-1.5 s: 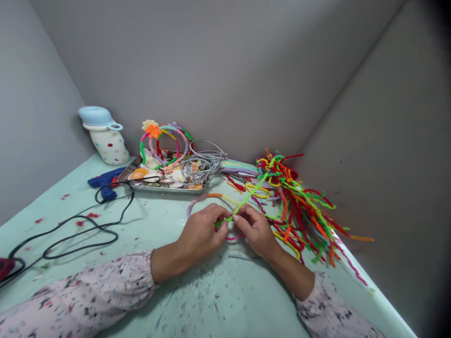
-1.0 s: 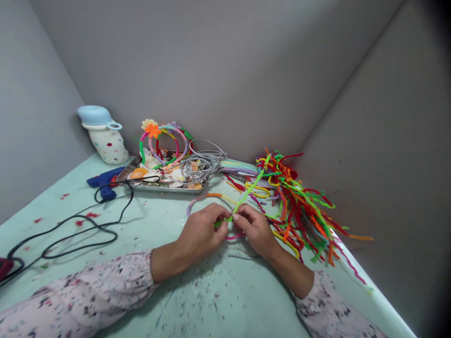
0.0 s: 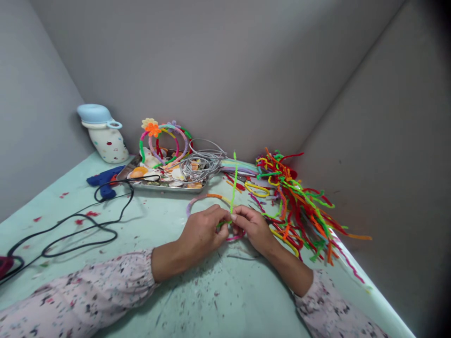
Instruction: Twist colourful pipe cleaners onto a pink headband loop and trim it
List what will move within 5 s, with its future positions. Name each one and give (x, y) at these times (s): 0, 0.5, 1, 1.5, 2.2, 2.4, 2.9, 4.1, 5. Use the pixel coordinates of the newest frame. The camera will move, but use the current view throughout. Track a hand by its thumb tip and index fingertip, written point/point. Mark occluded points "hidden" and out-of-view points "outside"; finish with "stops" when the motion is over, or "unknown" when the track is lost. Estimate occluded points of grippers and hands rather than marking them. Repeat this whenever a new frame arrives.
lime green pipe cleaner: (235, 187) (232, 186) (231, 183) (227, 184) (225, 191) (225, 191) (228, 200) stops
left hand: (223, 225)/(231, 224) (224, 225)/(230, 225) (223, 221)/(228, 220) (223, 221)/(226, 221) (223, 220)/(227, 220) (222, 220)/(227, 220) (224, 220)/(228, 220) (223, 220)/(227, 219) (224, 218)/(231, 213)

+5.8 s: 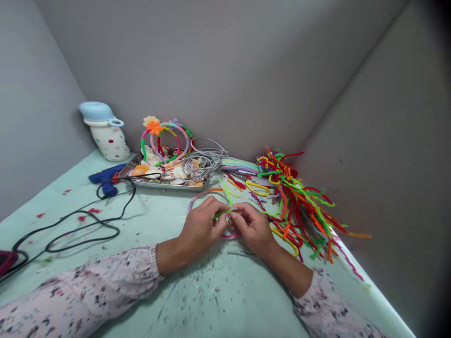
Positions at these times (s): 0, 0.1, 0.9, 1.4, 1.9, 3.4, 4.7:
lime green pipe cleaner: (228, 195) (227, 194) (240, 190) (252, 197) (258, 202) (265, 212) (260, 206)
left hand: (223, 215)/(229, 213) (222, 213)/(227, 211) (224, 217)/(231, 215) (224, 216)/(230, 215) (224, 216)/(229, 216) (223, 218)/(227, 217) (222, 220)/(226, 222)
right hand: (232, 214)/(231, 212) (235, 211)/(235, 207) (238, 208)/(241, 199) (233, 217)/(236, 211) (229, 217)/(234, 216) (230, 216)/(231, 213) (231, 219)/(229, 218)

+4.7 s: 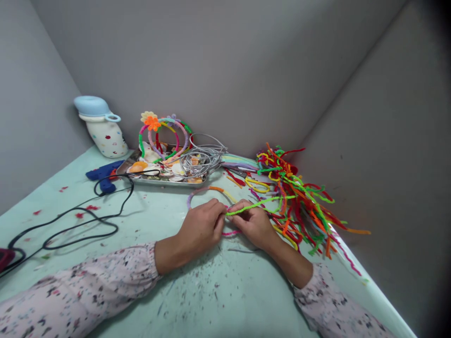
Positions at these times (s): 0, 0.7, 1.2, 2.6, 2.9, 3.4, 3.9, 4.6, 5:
lime green pipe cleaner: (260, 203) (256, 201) (250, 196) (244, 192) (243, 191) (246, 194) (248, 193) (251, 196) (257, 199)
left hand: (222, 217)/(226, 219) (222, 218)/(226, 218) (223, 219)/(226, 220) (224, 221)/(227, 223) (225, 221)/(227, 222) (227, 220)/(231, 215) (225, 217)/(234, 213) (223, 213)/(230, 210) (224, 213)/(228, 210)
right hand: (230, 216)/(229, 214) (229, 215)/(228, 214) (230, 213)/(230, 218) (233, 211)/(235, 220) (233, 210)/(235, 220) (235, 203)/(235, 211) (235, 202)/(236, 209) (237, 206)/(236, 205) (230, 213)/(231, 205)

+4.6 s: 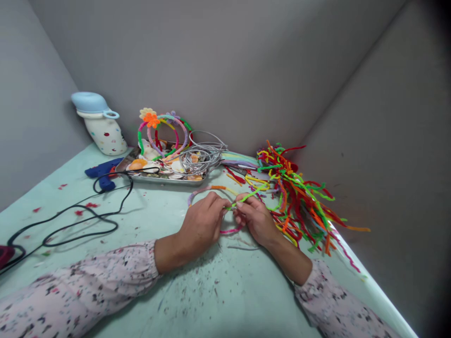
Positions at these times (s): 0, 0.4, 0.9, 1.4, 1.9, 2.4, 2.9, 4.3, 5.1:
lime green pipe cleaner: (252, 193) (257, 197) (252, 195) (235, 208) (234, 208) (231, 206) (237, 207) (255, 222) (257, 235)
right hand: (237, 203)/(236, 202) (230, 210)/(231, 203) (230, 213)/(230, 206) (230, 212)/(230, 210) (230, 211)/(228, 208) (231, 209)/(228, 209) (232, 213)/(231, 209) (230, 209)/(229, 208) (232, 210)/(228, 205)

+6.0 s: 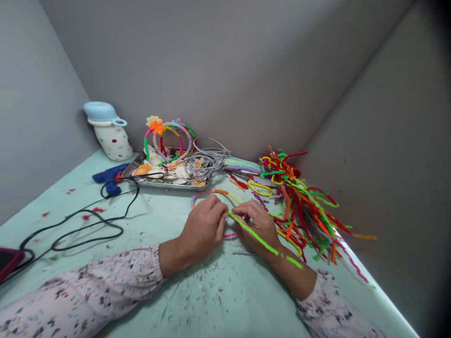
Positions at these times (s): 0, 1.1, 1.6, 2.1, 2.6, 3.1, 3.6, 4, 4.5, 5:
lime green pipe cleaner: (264, 242) (255, 202) (252, 198) (246, 187) (236, 190) (232, 195) (232, 196) (231, 194) (229, 190) (235, 194)
right hand: (234, 215)/(232, 214) (231, 217)/(232, 217) (232, 218)/(234, 219) (232, 217)/(236, 219) (233, 214)/(237, 223) (233, 211)/(237, 223) (233, 210)/(236, 223) (234, 211)/(236, 222) (238, 210)/(239, 203) (234, 217)/(232, 212)

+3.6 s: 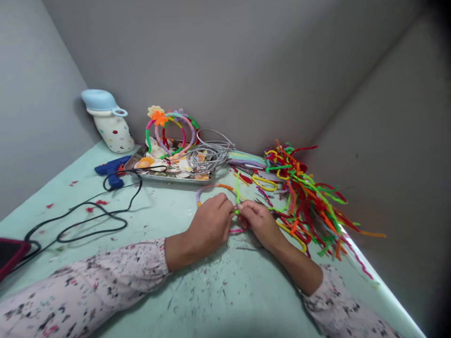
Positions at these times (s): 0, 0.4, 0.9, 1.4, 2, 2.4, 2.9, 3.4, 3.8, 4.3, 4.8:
lime green pipe cleaner: (237, 191) (236, 189) (235, 185) (241, 189) (245, 191) (243, 190) (243, 192) (242, 193) (241, 194) (241, 195) (246, 186)
left hand: (230, 214)/(232, 216) (230, 214)/(233, 218) (230, 209)/(232, 210) (232, 211)/(234, 212) (231, 210)/(234, 212) (231, 209)/(233, 210) (230, 209)/(233, 210) (230, 209)/(233, 210) (230, 208)/(233, 210) (230, 208)/(233, 209) (228, 203)/(235, 199)
right hand: (238, 205)/(242, 219) (239, 206)/(241, 217) (244, 206)/(244, 198) (239, 212)/(237, 207) (241, 211)/(238, 208) (241, 210)/(239, 208) (242, 210)/(239, 208) (242, 209)/(239, 211) (242, 208)/(240, 211) (244, 209)/(240, 212) (236, 214)/(231, 203)

